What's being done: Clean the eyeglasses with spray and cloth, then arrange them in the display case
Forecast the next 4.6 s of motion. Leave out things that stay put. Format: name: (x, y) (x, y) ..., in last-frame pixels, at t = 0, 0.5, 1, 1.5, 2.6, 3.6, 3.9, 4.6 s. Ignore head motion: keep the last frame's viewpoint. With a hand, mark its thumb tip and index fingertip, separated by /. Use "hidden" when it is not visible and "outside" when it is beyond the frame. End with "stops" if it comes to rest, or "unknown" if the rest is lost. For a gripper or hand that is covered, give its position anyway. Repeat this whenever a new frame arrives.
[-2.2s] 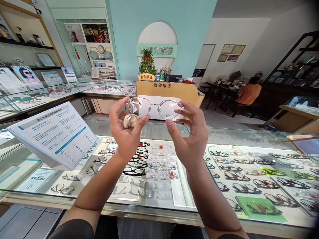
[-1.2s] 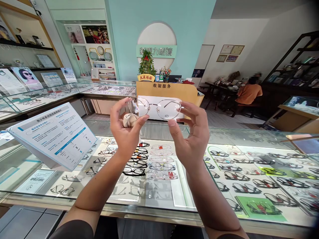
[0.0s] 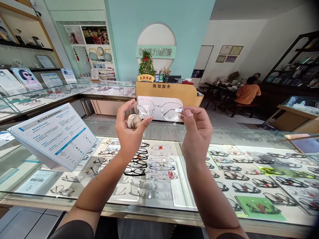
thin rose-gold eyeglasses: (159, 110) (159, 111) (158, 112) (159, 113) (161, 114) (160, 125) (156, 119) (124, 140)
beige cleaning cloth: (134, 121) (134, 122) (134, 126) (135, 126) (135, 125) (137, 129) (136, 128) (106, 165)
left hand: (153, 117)/(135, 101) (154, 118)/(134, 100) (154, 122)/(131, 104) (155, 122)/(134, 104) (158, 122)/(138, 108) (157, 126)/(152, 107) (156, 123)/(148, 121) (129, 152)/(125, 152)
right hand: (185, 111)/(182, 112) (185, 115)/(185, 111) (186, 113)/(182, 110) (188, 112)/(183, 112) (185, 112)/(184, 110) (162, 124)/(160, 129) (160, 123)/(159, 125) (128, 161)/(124, 153)

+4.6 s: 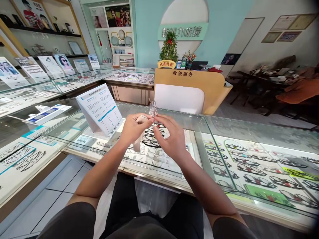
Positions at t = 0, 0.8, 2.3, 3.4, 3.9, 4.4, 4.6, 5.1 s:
thin rose-gold eyeglasses: (153, 112) (134, 120) (139, 114) hidden hidden hidden hidden hidden
thin metal-rimmed eyeglasses: hidden hidden (119, 113) (169, 121) stops
beige cleaning cloth: (140, 127) hidden hidden (159, 127) (161, 131) stops
left hand: (157, 119)/(153, 121) (132, 124)/(134, 121) (136, 115)/(135, 114) (170, 121)/(167, 124) stops
right hand: (156, 126)/(153, 121) (183, 123)/(184, 127) (181, 125)/(181, 123) (174, 125)/(177, 126) (174, 125)/(176, 126) (174, 124)/(176, 126) stops

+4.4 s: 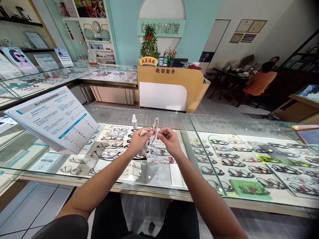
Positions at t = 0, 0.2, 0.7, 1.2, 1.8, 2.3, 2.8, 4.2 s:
thin metal-rimmed eyeglasses: (155, 129) (155, 129) (154, 128) (154, 128) (154, 129) (156, 130) (151, 126) (166, 124)
left hand: (155, 131)/(153, 132) (155, 131)/(153, 132) (154, 131)/(153, 131) (154, 131)/(152, 133) (155, 133)/(153, 134) (159, 136)/(155, 136) (152, 129)/(150, 131) (143, 121)/(145, 125)
right hand: (157, 133)/(159, 134) (156, 133)/(158, 133) (157, 133)/(158, 135) (173, 125)/(175, 122) (159, 132)/(164, 129) (158, 133)/(163, 122) (164, 135)/(163, 124) (160, 133)/(159, 128)

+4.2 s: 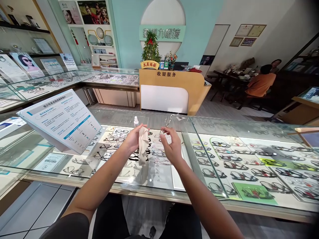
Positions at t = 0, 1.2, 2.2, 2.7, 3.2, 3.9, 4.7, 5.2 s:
thin metal-rimmed eyeglasses: (167, 125) (169, 126) (156, 131) (152, 134) (160, 130) stops
beige cleaning cloth: (144, 143) (144, 156) stops
small white spray bottle: (136, 122) (133, 116) (143, 130) (145, 132) (151, 138) (130, 122) (134, 124) (134, 124)
left hand: (145, 123)/(147, 127) (140, 120)/(138, 112) (142, 120)/(147, 130) (148, 126)/(147, 134) (156, 136)/(152, 139) (132, 123)/(132, 120) (134, 127)/(133, 123) (134, 126)/(132, 124)
right hand: (162, 134)/(161, 130) (165, 131)/(163, 130) (157, 137)/(154, 139) (153, 141)/(149, 143) (160, 133)/(156, 135) (163, 131)/(160, 132) (162, 131)/(158, 133) (161, 132)/(158, 133)

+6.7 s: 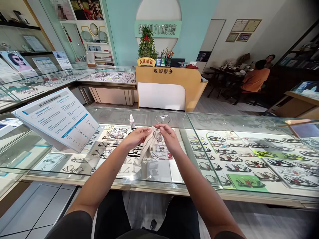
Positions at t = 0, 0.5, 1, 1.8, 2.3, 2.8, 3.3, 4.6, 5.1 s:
thin metal-rimmed eyeglasses: (159, 124) (158, 125) (158, 125) (158, 123) (158, 124) (154, 127) (152, 130) stops
beige cleaning cloth: (149, 141) (149, 143) (151, 142) (152, 141) (150, 142) (145, 134) (144, 136) (147, 136) (147, 136)
left hand: (154, 131)/(153, 135) (155, 131)/(153, 139) (157, 135)/(157, 140) (159, 137)/(157, 135) (153, 127)/(153, 136) (144, 120)/(147, 128) (148, 124)/(148, 132) (151, 128)/(151, 127) (155, 133)/(151, 132)
right hand: (160, 127)/(156, 127) (158, 128)/(153, 129) (159, 128)/(155, 129) (157, 129)/(153, 129) (156, 130)/(151, 128) (156, 131)/(152, 135) (152, 134)/(150, 139) stops

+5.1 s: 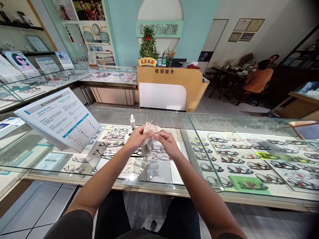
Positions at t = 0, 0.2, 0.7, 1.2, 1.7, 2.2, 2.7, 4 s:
thin metal-rimmed eyeglasses: (153, 130) (153, 129) (150, 131) (154, 132) (161, 123) (163, 124) (156, 134) (155, 92)
beige cleaning cloth: (148, 136) (148, 136) (147, 136) (148, 137) (148, 137) (148, 156) stops
left hand: (156, 133)/(152, 132) (156, 133)/(152, 133) (150, 125)/(148, 135) (155, 131)/(152, 133) (147, 122)/(150, 128) (151, 127)/(149, 126) (156, 137)/(154, 122) (148, 97)/(133, 83)
right hand: (155, 134)/(151, 140) (154, 135)/(151, 141) (150, 139)/(149, 144) (153, 136)/(153, 143) (165, 127)/(162, 133) (167, 125)/(164, 131) (160, 133)/(162, 141) (166, 104)/(178, 86)

